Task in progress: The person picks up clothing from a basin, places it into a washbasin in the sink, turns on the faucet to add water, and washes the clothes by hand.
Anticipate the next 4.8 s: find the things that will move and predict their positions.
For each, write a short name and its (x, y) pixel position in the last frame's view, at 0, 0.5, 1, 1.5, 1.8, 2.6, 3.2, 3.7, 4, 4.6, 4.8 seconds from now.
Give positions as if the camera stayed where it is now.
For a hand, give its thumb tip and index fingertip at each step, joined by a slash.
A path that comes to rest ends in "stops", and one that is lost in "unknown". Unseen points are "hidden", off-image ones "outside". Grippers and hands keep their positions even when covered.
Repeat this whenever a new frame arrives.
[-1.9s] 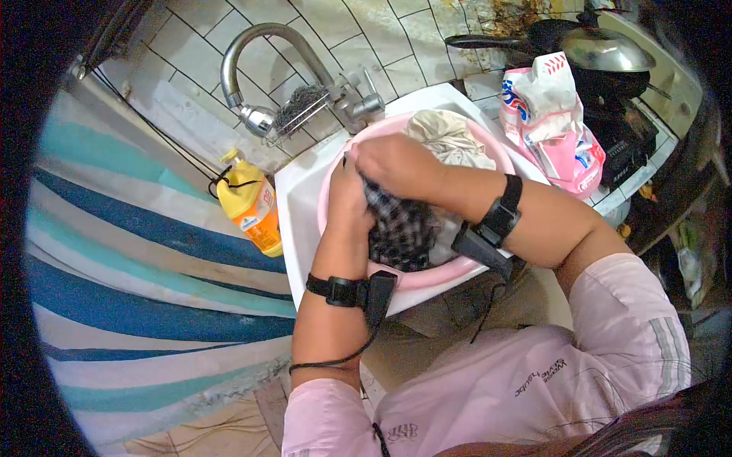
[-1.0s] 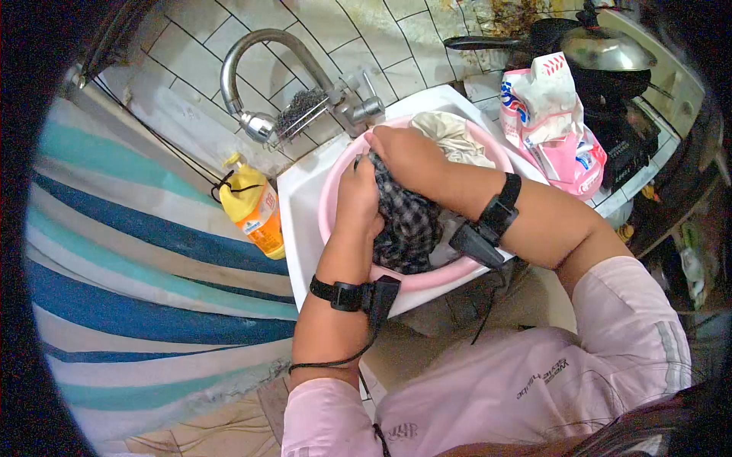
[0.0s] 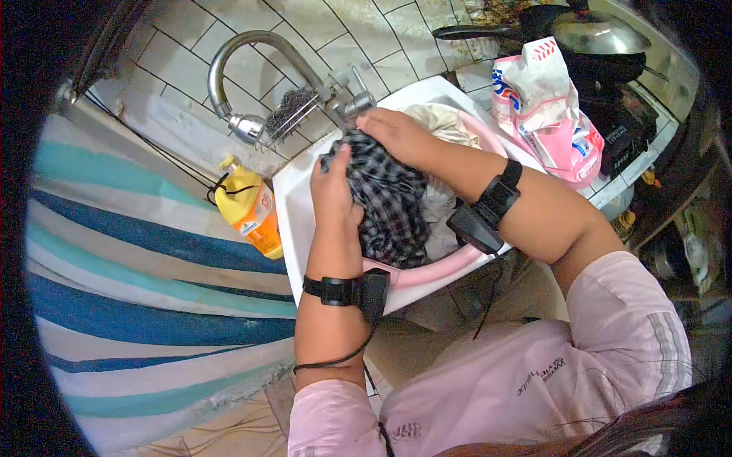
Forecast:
black and grey plaid garment: (387, 200) (383, 198) (399, 210) (387, 197) (381, 205) (392, 220) (392, 219) (385, 211) (382, 212) (390, 224) (389, 220)
left hand: (346, 142)/(347, 137) (329, 139)/(337, 129) (354, 141)/(371, 138) (343, 139)/(351, 135) (337, 157)/(317, 145) (383, 190)/(392, 197) (379, 194)/(387, 203) (365, 171)/(332, 165) (352, 182)/(358, 167) (378, 184)/(382, 194) (374, 189)/(370, 181)
right hand: (360, 124)/(364, 129) (355, 152)/(354, 132) (368, 133)/(375, 129) (363, 121)/(370, 116) (362, 124)/(367, 108) (375, 179)/(366, 168) (373, 169)/(366, 160) (374, 164)/(369, 154) (375, 157)/(370, 149) (375, 163)/(372, 159) (378, 167)/(374, 160)

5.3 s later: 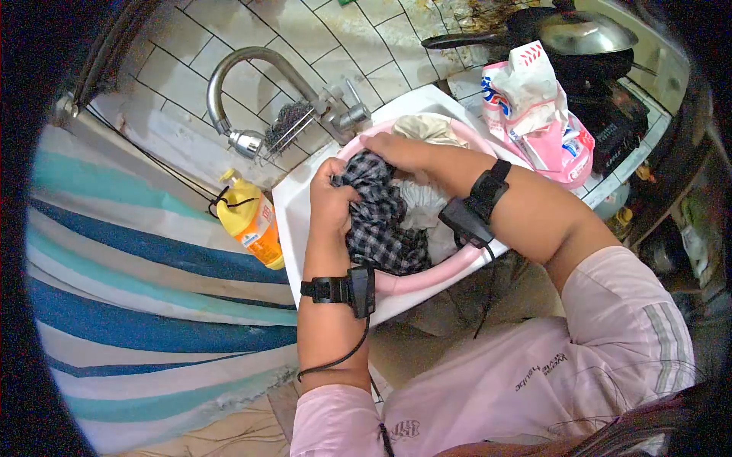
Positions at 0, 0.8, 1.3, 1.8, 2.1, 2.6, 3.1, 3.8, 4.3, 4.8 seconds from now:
black and grey plaid garment: (377, 217) (377, 208) (392, 213) (393, 229) (394, 235) (394, 222) (386, 190) (392, 239) (393, 230) (399, 230)
left hand: (361, 194)/(347, 174) (351, 163)/(334, 146) (376, 176)/(334, 138) (381, 189)/(367, 173) (381, 187)/(374, 164) (382, 184)/(365, 165) (394, 246)/(386, 229) (391, 193)/(373, 160) (375, 182)/(367, 165) (381, 186)/(378, 175)
right hand: (357, 140)/(363, 149) (367, 124)/(369, 133) (359, 141)/(361, 138) (345, 168)/(359, 161) (342, 175)/(347, 167) (357, 147)/(367, 140) (370, 112)/(386, 111) (344, 201)/(345, 188) (345, 162)/(352, 158) (348, 153)/(363, 153)

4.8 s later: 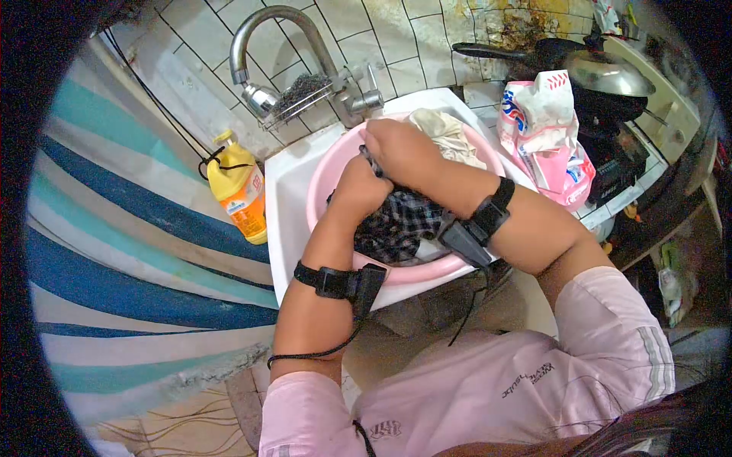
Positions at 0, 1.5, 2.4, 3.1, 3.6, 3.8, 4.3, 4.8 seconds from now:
black and grey plaid garment: (397, 222) (388, 206) (389, 222) (363, 192) (378, 192) (384, 226) (385, 211) (388, 202)
left hand: (386, 175)/(384, 163) (357, 128)/(373, 122) (345, 134)/(362, 132) (297, 139)/(311, 135) (344, 122)/(351, 115) (335, 129)/(346, 122) (351, 134)/(372, 132) (355, 124)/(376, 127)
right hand: (364, 134)/(377, 137) (360, 128)/(369, 125) (354, 143)/(362, 142) (371, 169)/(375, 144) (371, 124)/(375, 119) (349, 170)/(349, 154) (354, 136)/(362, 136) (368, 120)/(370, 123)

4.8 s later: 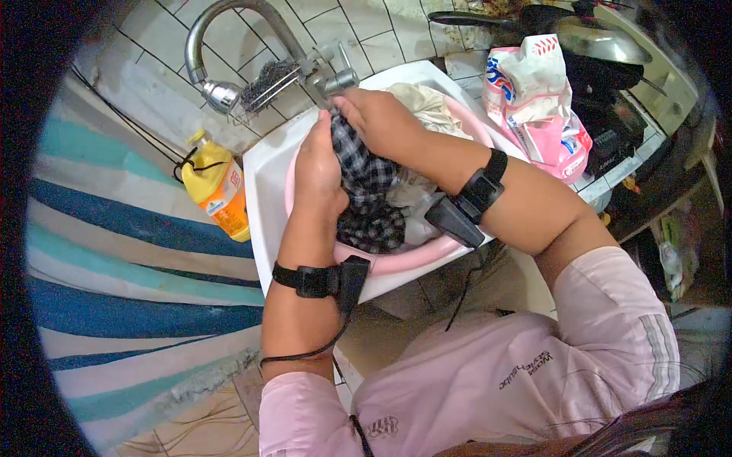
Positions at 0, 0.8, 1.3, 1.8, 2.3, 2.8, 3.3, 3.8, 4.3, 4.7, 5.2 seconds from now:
black and grey plaid garment: (366, 187) (341, 178) (362, 204) (366, 197) (356, 191) (366, 200) (360, 200) (362, 179) (363, 199) (360, 185) (369, 193)
left hand: (321, 107)/(347, 108) (253, 125)/(282, 110) (316, 124)/(324, 121) (324, 113)/(350, 115) (299, 119)/(324, 114) (314, 115)/(343, 114) (301, 122)/(328, 119) (328, 113)/(332, 113) (301, 118)/(327, 115) (304, 115)/(334, 113) (324, 117)/(342, 118)
right hand: (336, 102)/(340, 104) (327, 122)/(333, 115) (321, 149)/(326, 135) (329, 118)/(340, 115) (326, 131)/(337, 110) (326, 123)/(333, 120) (322, 138)/(335, 135) (331, 109)/(339, 109) (309, 129)/(323, 129) (331, 118)/(340, 115) (351, 137)/(362, 126)

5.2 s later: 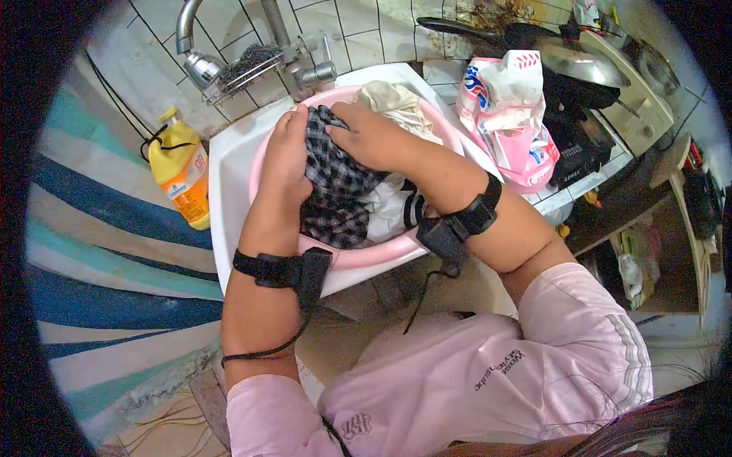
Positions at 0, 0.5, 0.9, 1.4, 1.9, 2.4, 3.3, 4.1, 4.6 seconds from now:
black and grey plaid garment: (336, 185) (341, 190) (345, 188) (340, 204) (344, 182) (307, 158) (326, 171) (309, 163) (303, 163)
left hand: (302, 104)/(318, 108) (305, 107)/(330, 109) (303, 100)/(322, 105) (296, 108)/(319, 111) (311, 103)/(329, 106) (218, 116)/(240, 105) (315, 129)/(303, 110) (280, 117)/(261, 105) (266, 117)/(244, 108)
right hand: (326, 127)/(337, 118) (313, 115)/(325, 117) (323, 101)/(334, 111) (308, 130)/(323, 131) (328, 97)/(338, 105) (320, 110)/(337, 91) (347, 91)/(339, 81) (517, 139)/(512, 133) (510, 141)/(505, 139)

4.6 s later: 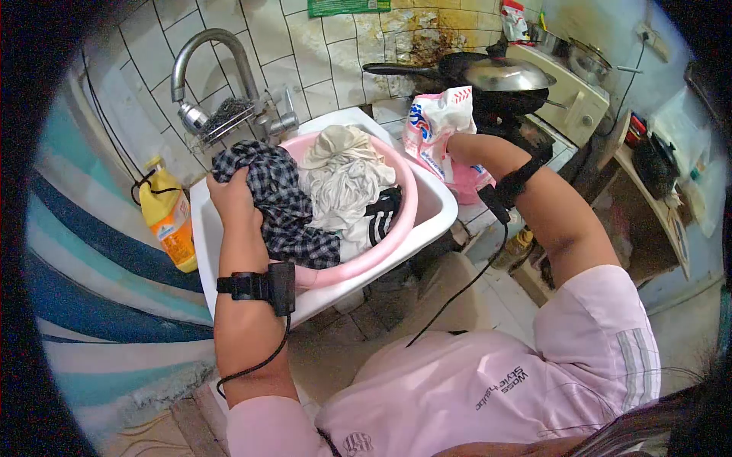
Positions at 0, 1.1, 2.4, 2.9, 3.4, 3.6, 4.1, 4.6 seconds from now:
black and grey plaid garment: (278, 201) (294, 217) (305, 227) (301, 201) (298, 210) (303, 207) (310, 223) (311, 227)
left hand: (245, 162)/(225, 155) (255, 159)/(263, 151) (235, 167)/(236, 160) (270, 139)/(289, 142) (255, 152)/(274, 151) (253, 154)/(270, 152) (271, 152)/(291, 156) (265, 146)/(288, 151)
right hand: (453, 159)/(449, 159) (269, 176)/(272, 156) (289, 211)/(281, 209) (299, 147)/(288, 130) (288, 181)/(285, 162) (277, 172)/(279, 146) (276, 151)/(280, 150) (272, 163)/(272, 159)

